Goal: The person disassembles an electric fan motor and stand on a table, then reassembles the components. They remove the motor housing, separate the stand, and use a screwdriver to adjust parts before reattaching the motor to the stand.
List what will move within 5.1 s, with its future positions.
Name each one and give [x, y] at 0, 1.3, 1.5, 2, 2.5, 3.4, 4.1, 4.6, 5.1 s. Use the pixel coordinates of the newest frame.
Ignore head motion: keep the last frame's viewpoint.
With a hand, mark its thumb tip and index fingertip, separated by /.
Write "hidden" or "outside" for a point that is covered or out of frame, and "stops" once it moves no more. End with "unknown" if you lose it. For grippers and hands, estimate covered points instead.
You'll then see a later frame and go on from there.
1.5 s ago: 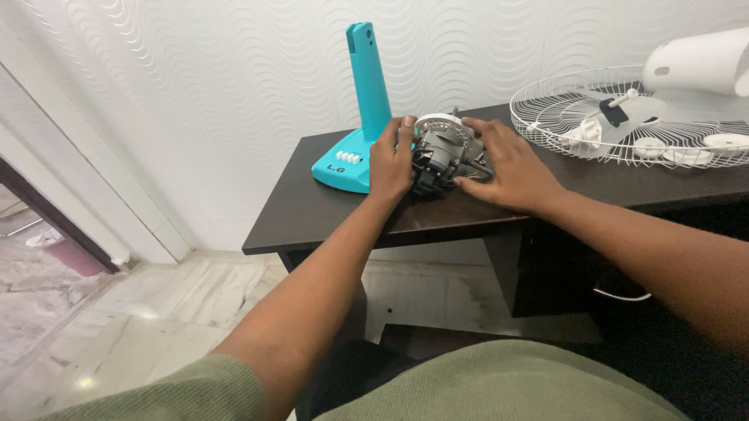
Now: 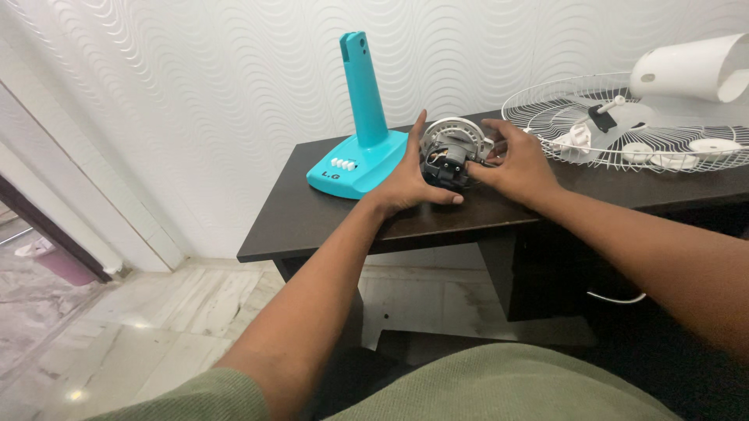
metal fan motor with white end plate: [452, 153] [436, 145] stops
black gearbox cover with white knob: [605, 115] [605, 115] [605, 115] [608, 107] [610, 103] [460, 128] [448, 148] [442, 158] [444, 159]
right hand: [470, 168]/[486, 123] [461, 180]/[454, 129] [465, 178]/[454, 129] [587, 98]/[588, 75] [604, 121]/[611, 102] [471, 150]/[446, 110] [462, 162]/[429, 131] [456, 173]/[434, 140] [467, 172]/[449, 160]

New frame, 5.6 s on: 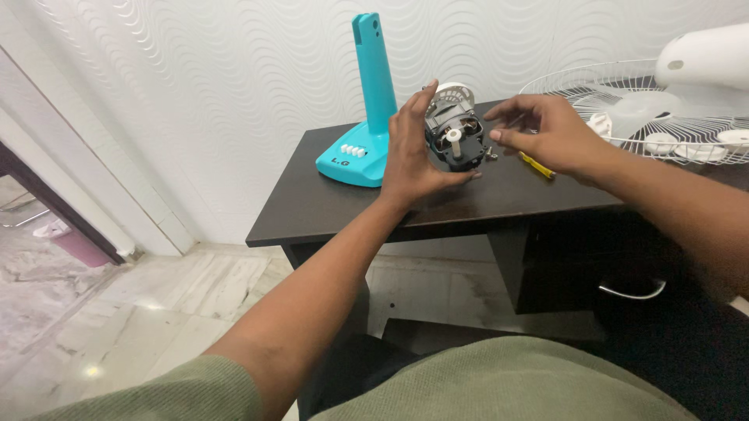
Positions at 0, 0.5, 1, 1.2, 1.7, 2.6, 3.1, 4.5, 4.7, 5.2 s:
metal fan motor with white end plate: [453, 126] [460, 130] [449, 120] [450, 121] [452, 127] [447, 122] [428, 115] [440, 117] stops
black gearbox cover with white knob: [461, 146] [465, 156] [457, 136] [459, 136] [465, 153] [459, 138] [441, 123] [450, 131] stops
white wire fan grille holding blades and plastic parts: [646, 111] [646, 111] [646, 111] [646, 111] [646, 111] [646, 111] [646, 111] [646, 111] [658, 105] [655, 93]
left hand: [477, 177]/[433, 84] [475, 182]/[447, 88] [474, 166]/[435, 98] [475, 166]/[436, 100] [476, 175]/[445, 103] [474, 166]/[431, 98] [465, 146]/[411, 91] [471, 159]/[426, 92] stops
right hand: [492, 139]/[489, 124] [487, 168]/[488, 140] [523, 156]/[517, 131] [516, 154]/[510, 135] [465, 149]/[462, 140] [524, 136]/[521, 124] [500, 175]/[494, 154] [604, 167]/[631, 138] [623, 166]/[633, 144] [641, 138]/[652, 127]

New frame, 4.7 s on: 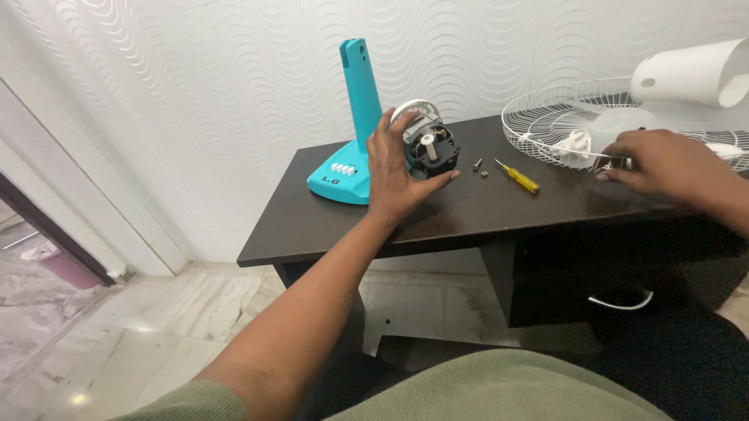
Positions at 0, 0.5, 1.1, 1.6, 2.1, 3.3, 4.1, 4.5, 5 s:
black gearbox cover with white knob: [437, 150] [436, 150] [436, 152] [436, 151] [437, 152] [446, 175] stops
white wire fan grille holding blades and plastic parts: [630, 125] [628, 113] [632, 76] [613, 119] [611, 128] stops
left hand: [457, 177]/[413, 112] [456, 178]/[414, 113] [456, 180]/[414, 115] [458, 178]/[409, 111] [457, 179]/[405, 109] [459, 193]/[427, 116] [461, 193]/[417, 114] [456, 193]/[422, 115] [456, 199]/[424, 118]
right hand: [604, 180]/[612, 159] [619, 153]/[630, 143] [640, 131]/[647, 118] [611, 176]/[619, 168] [601, 184]/[611, 168] [456, 173]/[443, 162] [452, 169]/[466, 150] [444, 175]/[459, 144] [439, 175]/[444, 151]

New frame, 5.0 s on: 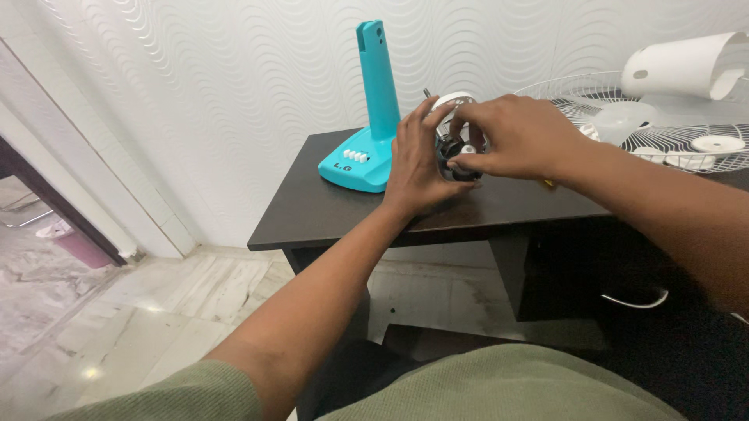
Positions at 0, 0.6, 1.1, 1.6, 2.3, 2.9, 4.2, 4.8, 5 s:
metal fan motor with white end plate: [455, 134] [446, 125] [446, 122] [452, 130] [458, 132] [451, 134] [459, 138] stops
black gearbox cover with white knob: [466, 157] [454, 137] [454, 140] [459, 158] [455, 162] [443, 161] [463, 169] hidden hidden
yellow screwdriver: [548, 182] hidden hidden hidden hidden hidden hidden [545, 142] [531, 150]
left hand: [474, 187]/[447, 103] [477, 162]/[412, 93] [472, 162]/[421, 97] [467, 175]/[436, 99] [474, 183]/[433, 89] [467, 179]/[435, 109] [453, 168]/[435, 161] [481, 176]/[469, 114] [479, 177]/[465, 118]
right hand: [460, 162]/[465, 137] [485, 126]/[498, 125] [491, 180]/[503, 154] [501, 176]/[514, 152] [501, 177]/[510, 154] [502, 176]/[508, 154] [521, 167]/[527, 157] [540, 149]/[543, 143] [521, 163]/[520, 149]

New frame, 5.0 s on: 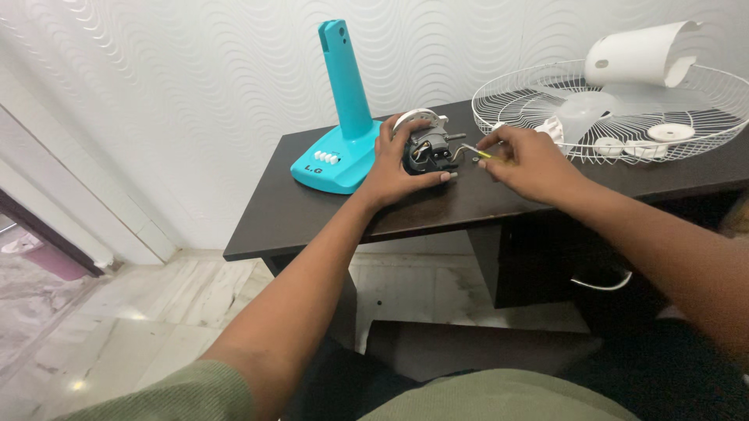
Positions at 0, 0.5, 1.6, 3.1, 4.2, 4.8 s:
yellow screwdriver: [488, 157] [478, 163] [459, 167] [463, 168] [452, 168] [516, 146]
right hand: [485, 166]/[484, 151] [468, 167]/[469, 156] [457, 161]/[459, 172] [455, 172]/[454, 161] [452, 165]/[451, 172] [508, 149]/[516, 138]

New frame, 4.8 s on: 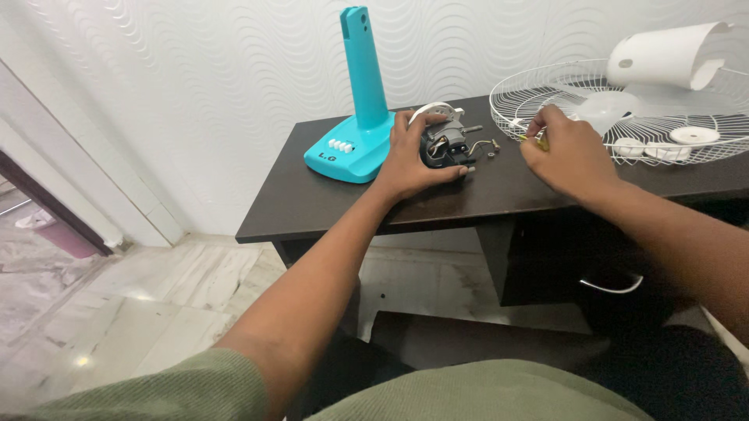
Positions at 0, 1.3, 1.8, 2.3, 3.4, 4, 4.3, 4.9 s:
metal fan motor with white end plate: [442, 134] [446, 137] [446, 138] [441, 141] [446, 143] [451, 146] stops
black gearbox cover with white knob: hidden [448, 171] [446, 172] [447, 175] [462, 174] [480, 172] stops
yellow screwdriver: [536, 141] [527, 162] [523, 164] [523, 163] [525, 161] [522, 160] stops
left hand: [463, 174]/[443, 116] [405, 131]/[405, 102] [418, 132]/[419, 110] [407, 139]/[407, 122] [425, 125]/[412, 116] [402, 145]/[412, 120] [406, 152]/[417, 125] [416, 123]/[415, 117]
right hand: [527, 144]/[536, 134] [521, 169]/[526, 151] [517, 170]/[522, 158] [517, 169]/[524, 155] [504, 165]/[509, 133] [462, 188]/[472, 127] [469, 182]/[476, 130] [518, 162]/[493, 121]

